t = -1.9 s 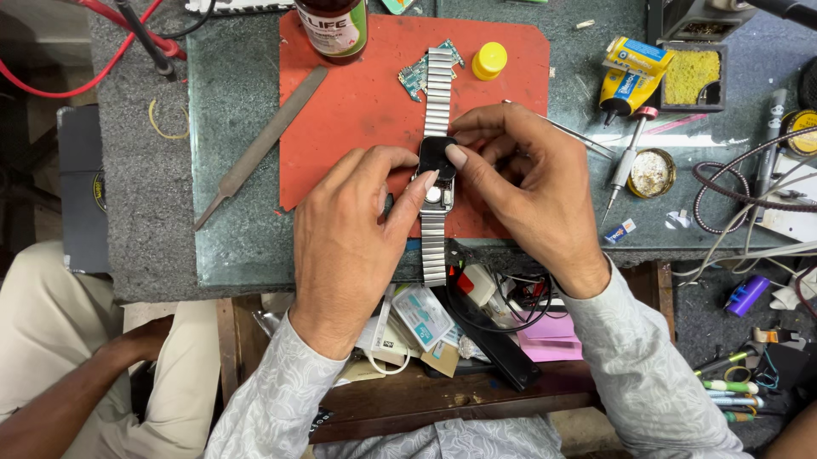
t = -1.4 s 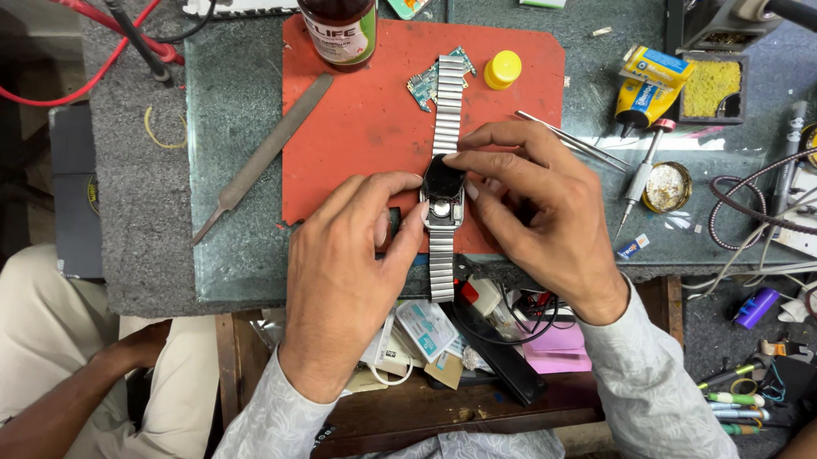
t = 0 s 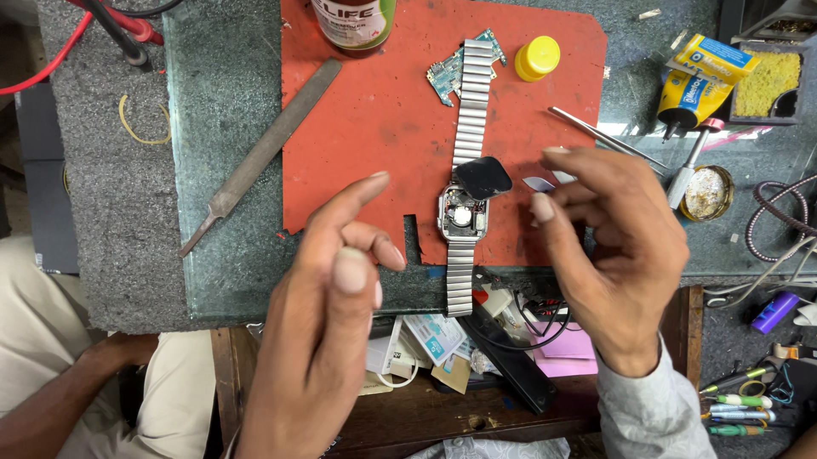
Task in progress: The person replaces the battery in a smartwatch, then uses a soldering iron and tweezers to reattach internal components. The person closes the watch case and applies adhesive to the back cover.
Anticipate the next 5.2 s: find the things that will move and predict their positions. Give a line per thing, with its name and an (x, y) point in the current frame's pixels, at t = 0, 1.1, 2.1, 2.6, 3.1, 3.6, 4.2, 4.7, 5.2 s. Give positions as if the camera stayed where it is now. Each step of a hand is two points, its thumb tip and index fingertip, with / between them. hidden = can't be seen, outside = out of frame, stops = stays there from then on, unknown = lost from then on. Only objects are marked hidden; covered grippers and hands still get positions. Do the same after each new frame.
small silver battery with yellow tape: hidden (440, 338) (451, 336) (443, 335) (434, 335) (428, 333) (444, 329) (447, 261) (452, 253)
left hand: (353, 251)/(373, 186) (427, 349)/(440, 297) (449, 351)/(457, 313) (451, 335)/(455, 290) (452, 341)/(439, 289) (451, 337)/(424, 277) (468, 331)/(433, 271) (466, 256)/(444, 214) (472, 247)/(437, 219)
right hand: (548, 203)/(560, 159) (468, 347)/(478, 334) (473, 330)/(482, 309) (475, 328)/(481, 309) (470, 334)/(484, 306) (496, 318)/(514, 299) (481, 313)/(492, 302) (807, 242)/(798, 207) unknown

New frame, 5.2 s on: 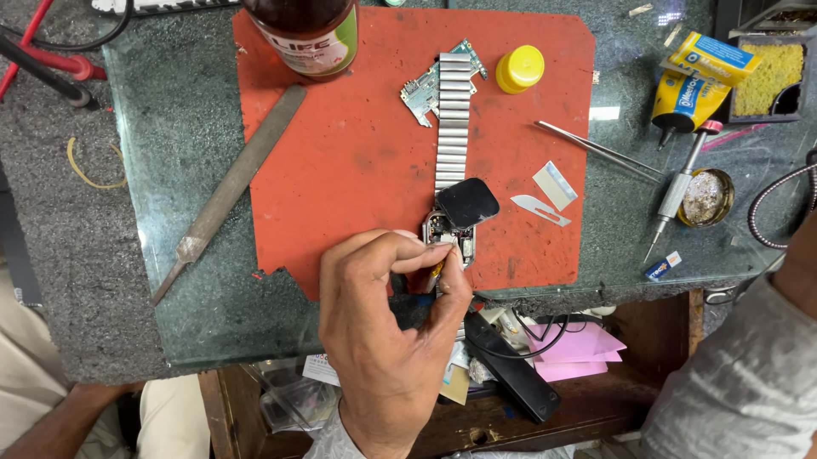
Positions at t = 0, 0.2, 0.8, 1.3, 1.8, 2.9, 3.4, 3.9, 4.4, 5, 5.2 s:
black soldering iron: hidden hidden (641, 331) (631, 332) (611, 342) (605, 338) (603, 338) (604, 340) (596, 340) stops

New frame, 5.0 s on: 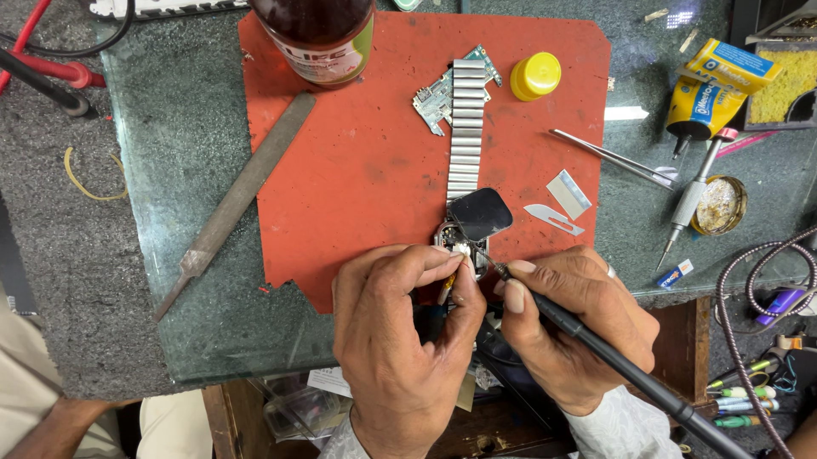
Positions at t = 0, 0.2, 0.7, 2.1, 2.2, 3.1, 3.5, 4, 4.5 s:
black soldering iron: (615, 358) (617, 360) (611, 360) (607, 361) (607, 361) (604, 361) (607, 362) (617, 358) (565, 336)
right hand: (515, 273)/(535, 266) (518, 278)/(541, 268) (510, 276)/(535, 270) (512, 276)/(534, 271) (512, 276)/(534, 272) (511, 278)/(535, 272) (517, 282)/(540, 273) (542, 290)/(558, 275) (491, 275)/(504, 260)

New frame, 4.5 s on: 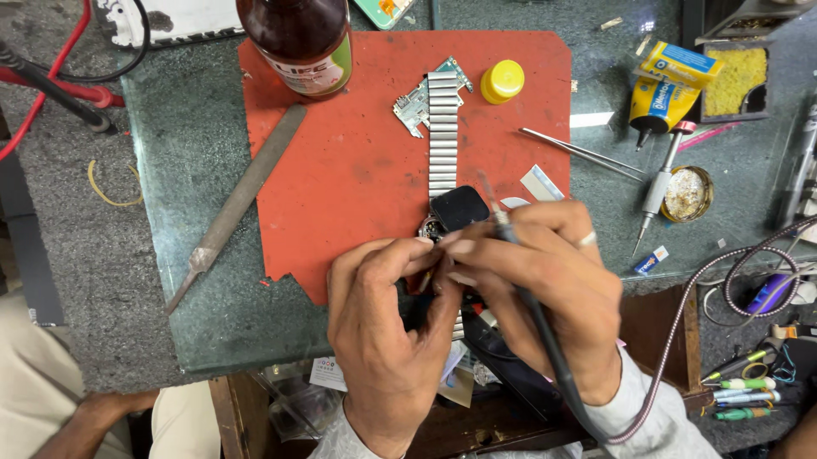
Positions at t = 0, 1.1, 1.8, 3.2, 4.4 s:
black soldering iron: (536, 312) (551, 279) (514, 293) (602, 324) (595, 332)
left hand: (448, 273)/(422, 241) (452, 269)/(415, 237) (450, 273)/(424, 236) (445, 270)/(407, 233) (445, 270)/(407, 233)
right hand: (469, 264)/(476, 247) (489, 228)/(491, 222) (488, 253)/(473, 246) (512, 270)/(519, 253) (491, 265)/(503, 252)

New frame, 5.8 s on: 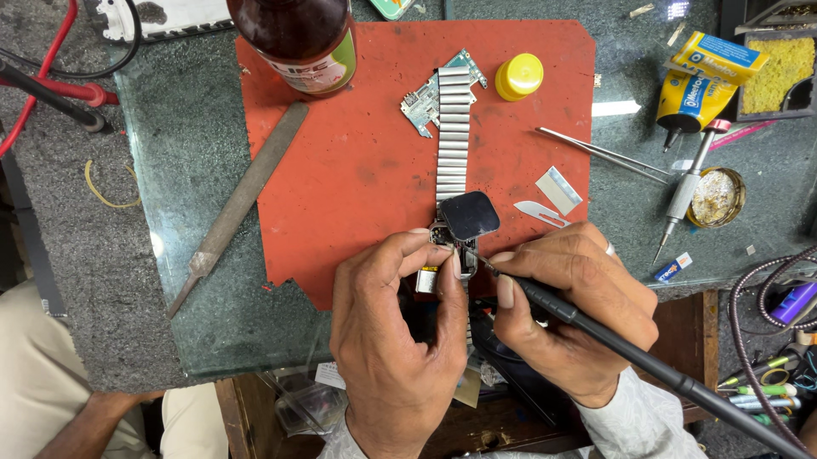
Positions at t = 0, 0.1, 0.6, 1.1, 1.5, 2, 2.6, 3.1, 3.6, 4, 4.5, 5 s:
black soldering iron: (613, 340) (613, 340) (610, 341) (609, 338) (608, 339) (610, 342) (628, 338) (763, 295) outside (805, 308) outside (667, 315)
right hand: (502, 270)/(517, 256) (501, 269)/(515, 257) (497, 270)/(511, 258) (498, 266)/(511, 254) (495, 268)/(507, 256) (495, 271)/(505, 257) (541, 273)/(547, 259) (716, 268)/(700, 241) (772, 223)/(782, 214) (746, 212)/(763, 202) (773, 225)/(787, 206) (552, 277)/(553, 262)

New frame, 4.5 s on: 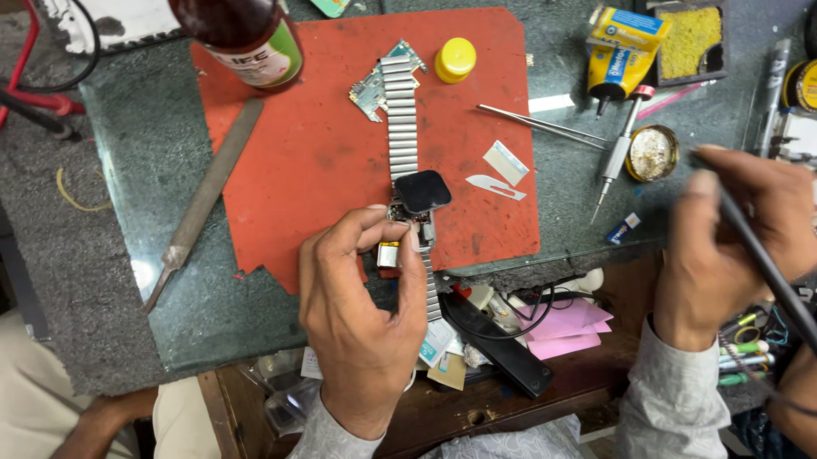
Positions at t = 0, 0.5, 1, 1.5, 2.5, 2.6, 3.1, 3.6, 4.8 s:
black soldering iron: (753, 249) (601, 267) (561, 279) (543, 283) (547, 289) (549, 289) (562, 289) (580, 294) (613, 278)
left hand: (412, 242)/(374, 208) (409, 244)/(373, 206) (405, 245)/(369, 204) (406, 246)/(370, 205) (409, 245)/(370, 203) (409, 245)/(370, 202) (410, 246)/(374, 202) (415, 248)/(385, 212) (414, 264)/(396, 217)
right hand: (702, 190)/(709, 170) (500, 245)/(502, 233) (462, 234)/(483, 230) (453, 235)/(473, 227) (464, 240)/(482, 233) (468, 242)/(487, 233) (484, 244)/(504, 233) (491, 245)/(507, 234) (551, 243)/(547, 220)

